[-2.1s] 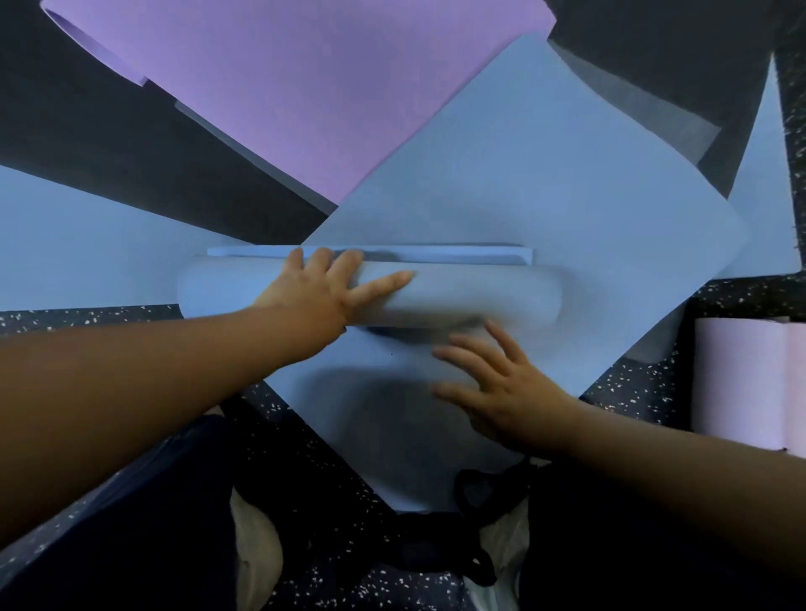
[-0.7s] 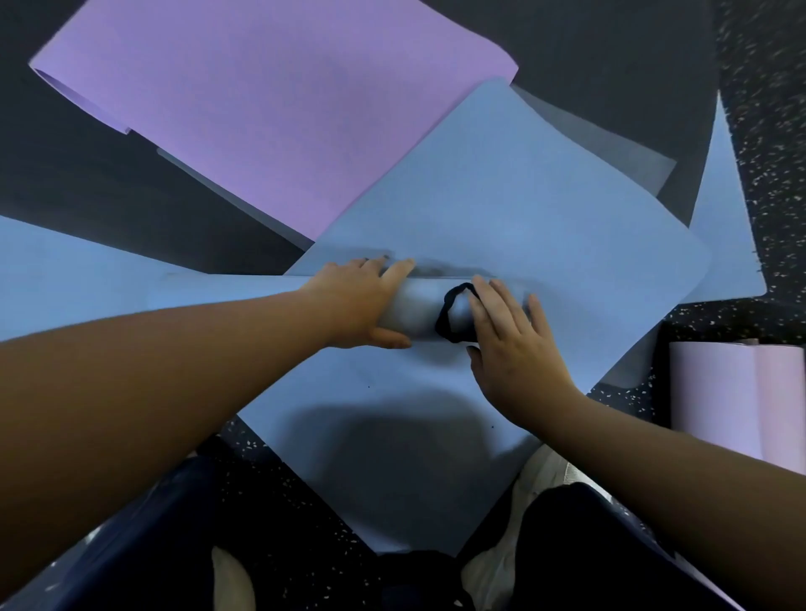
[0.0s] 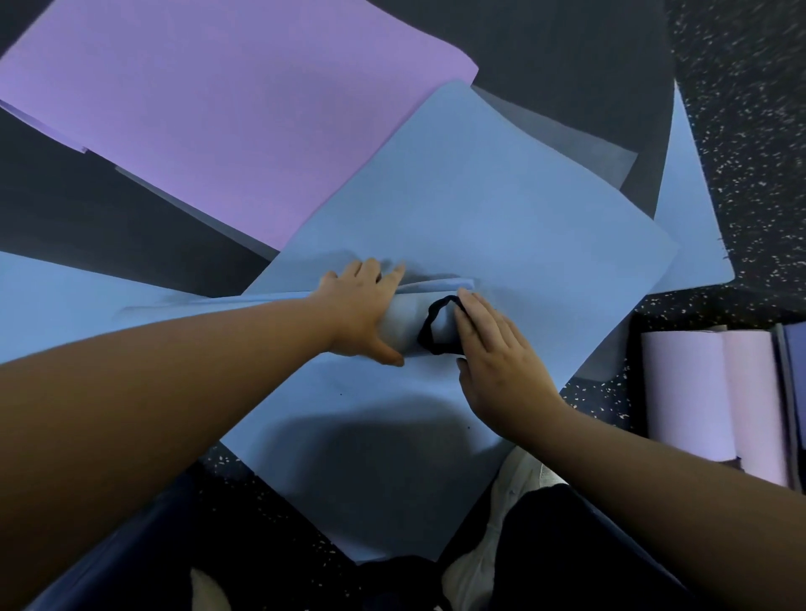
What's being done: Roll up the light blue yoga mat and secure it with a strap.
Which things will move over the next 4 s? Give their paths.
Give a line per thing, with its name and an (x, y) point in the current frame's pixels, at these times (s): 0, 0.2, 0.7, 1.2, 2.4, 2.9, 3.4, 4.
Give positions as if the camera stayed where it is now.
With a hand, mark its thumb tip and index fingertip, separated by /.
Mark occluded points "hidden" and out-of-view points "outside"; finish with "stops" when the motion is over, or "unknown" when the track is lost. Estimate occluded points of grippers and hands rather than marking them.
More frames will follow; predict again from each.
light blue yoga mat: (302, 321) (305, 325) (329, 315) hidden (232, 582) outside hidden hidden
black elastic strap: (441, 325) (450, 330) (494, 237) hidden hidden hidden hidden hidden
left hand: (404, 360)/(401, 261) (403, 368)/(416, 285) (375, 343)/(396, 175) unknown
right hand: (464, 356)/(460, 307) (474, 362)/(472, 310) (519, 242)/(494, 185) unknown

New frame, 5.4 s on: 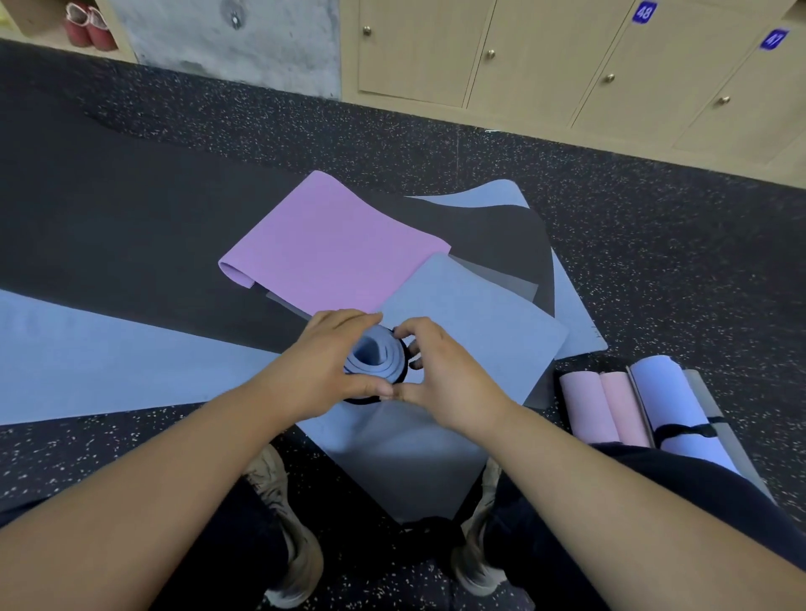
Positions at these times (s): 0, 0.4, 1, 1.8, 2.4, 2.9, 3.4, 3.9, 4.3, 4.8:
light blue yoga mat: (371, 372) (349, 367) (346, 377) (365, 358) (373, 354) (372, 357) (379, 351) (383, 350) (385, 357) (385, 373)
black elastic strap: (393, 375) (364, 381) (378, 381) (369, 350) (379, 345) (373, 357) (377, 358) (373, 372) (373, 388) (370, 428)
left hand: (392, 384)/(382, 303) (369, 375)/(362, 305) (367, 377)/(354, 316) (377, 351)/(354, 324) (366, 348)/(367, 332) (353, 359)/(344, 360) (354, 353)/(355, 356) (357, 379)/(357, 365) (350, 392)/(358, 379) (368, 373)/(381, 322)
right hand: (378, 385)/(392, 331) (381, 358)/(375, 341) (399, 372)/(385, 357) (381, 371)/(381, 353) (399, 354)/(394, 351) (391, 350)/(407, 359) (390, 354)/(410, 356) (392, 367)/(406, 368) (368, 345)/(415, 296) (364, 388)/(394, 328)

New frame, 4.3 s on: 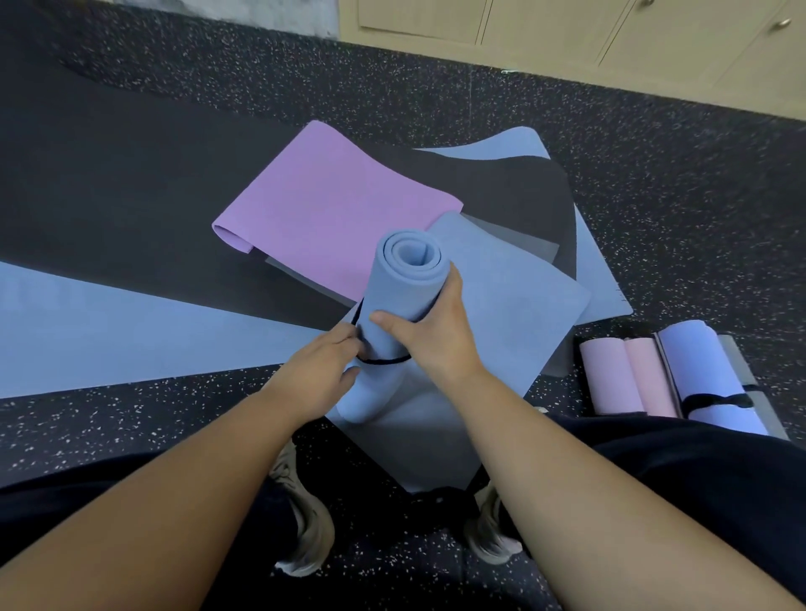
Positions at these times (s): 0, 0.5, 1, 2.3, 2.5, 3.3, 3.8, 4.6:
light blue yoga mat: (393, 328) (394, 348) (384, 406) (395, 398) (407, 388) (804, 352) outside outside
black elastic strap: (380, 360) (378, 410) (379, 460) (381, 449) (396, 433) (670, 397) outside outside
left hand: (356, 365)/(364, 351) (374, 348)/(388, 289) (378, 342)/(375, 345) (390, 332)/(396, 336) (383, 310)/(398, 314) outside outside outside/(769, 350)
right hand: (374, 315)/(427, 257) (370, 365)/(403, 296) (430, 356)/(401, 359) (447, 361)/(451, 375) (427, 355)/(437, 351) outside outside outside

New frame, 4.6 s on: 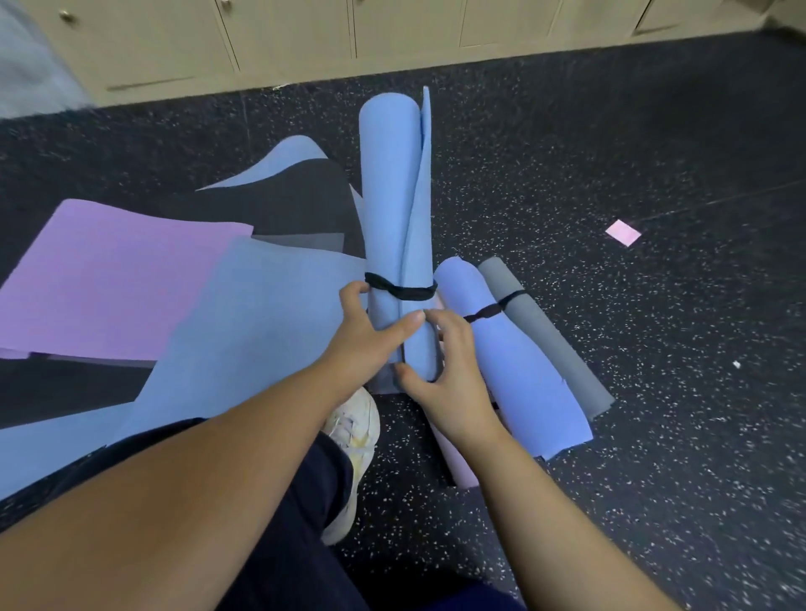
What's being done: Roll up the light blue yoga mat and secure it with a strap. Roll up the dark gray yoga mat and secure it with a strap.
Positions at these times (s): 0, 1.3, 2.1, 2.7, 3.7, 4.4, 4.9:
light blue yoga mat: (399, 252) (427, 279) (433, 334) (446, 345) (442, 342) (435, 320) (435, 320)
black elastic strap: (402, 290) (422, 285) (435, 351) (460, 373) (446, 388) hidden hidden
left hand: (418, 310)/(375, 283) (410, 341)/(389, 283) (390, 359)/(369, 310) (402, 368)/(385, 321) (371, 381)/(352, 332) (138, 350)/(131, 300) (62, 389)/(54, 351)
right hand: (397, 365)/(416, 316) (423, 295)/(440, 294) (438, 364)/(455, 329) (454, 391)/(461, 360) (436, 395)/(450, 354) (228, 318)/(246, 255) (196, 354)/(212, 301)

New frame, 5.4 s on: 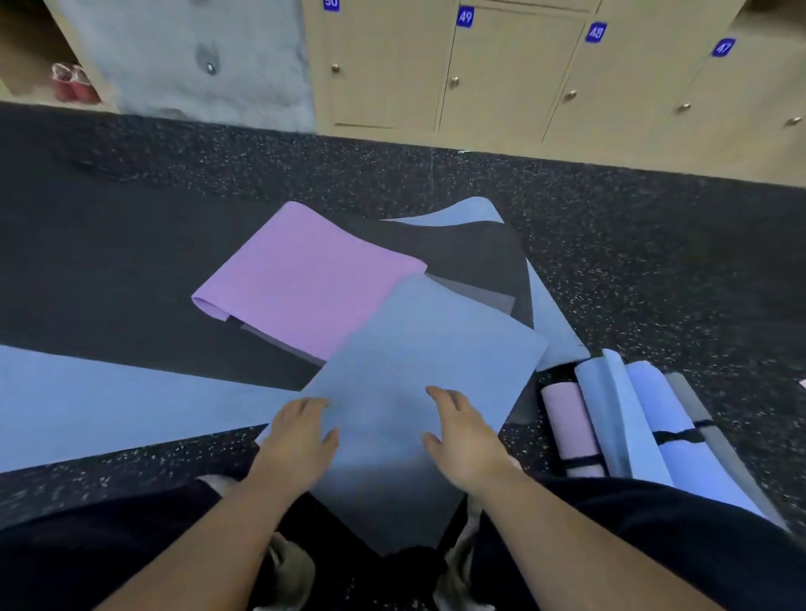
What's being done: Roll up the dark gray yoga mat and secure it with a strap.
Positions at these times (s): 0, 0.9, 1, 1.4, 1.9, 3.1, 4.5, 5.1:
gray-blue yoga mat: (403, 397) (403, 397) (403, 396) (411, 393) (422, 381) (429, 341) (354, 313) (440, 387)
left hand: (334, 425)/(323, 394) (317, 458)/(301, 441) (320, 457)/(303, 441) (323, 436)/(304, 424) (342, 398)/(318, 352) (379, 400)/(421, 392) (306, 421)/(336, 393) (377, 450)/(403, 443)
right hand: (426, 427)/(429, 381) (398, 442)/(397, 412) (396, 444)/(395, 415) (377, 448)/(372, 418) (347, 388)/(342, 339) (434, 379)/(471, 309) (320, 354)/(224, 305) (461, 352)/(507, 303)

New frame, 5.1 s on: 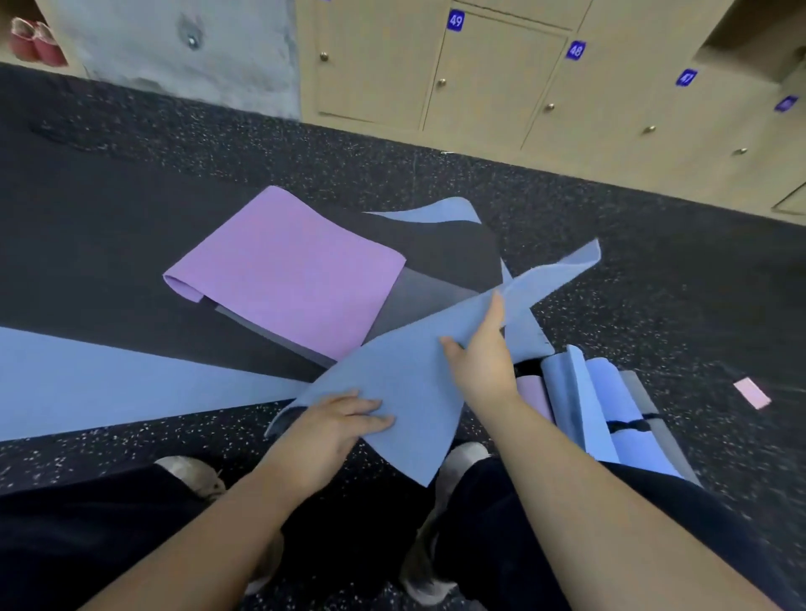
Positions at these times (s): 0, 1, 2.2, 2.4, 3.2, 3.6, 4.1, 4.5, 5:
gray-blue yoga mat: (422, 372) (392, 320) (340, 320) (343, 323) (344, 330) (342, 331) (341, 341) stops
left hand: (360, 427)/(385, 422) (294, 459)/(356, 421) (357, 393)/(359, 394) (311, 401)/(304, 391) (292, 404)/(290, 407) (302, 455)/(288, 426) (297, 461)/(316, 434) (287, 478)/(315, 436) (307, 447)/(302, 445)
right hand: (447, 335)/(492, 290) (419, 304)/(408, 233) (410, 401)/(397, 391) (422, 403)/(410, 394) (373, 433)/(364, 417) (377, 447)/(368, 415) (386, 479)/(371, 439) (389, 477)/(374, 451) (385, 474)/(373, 448)

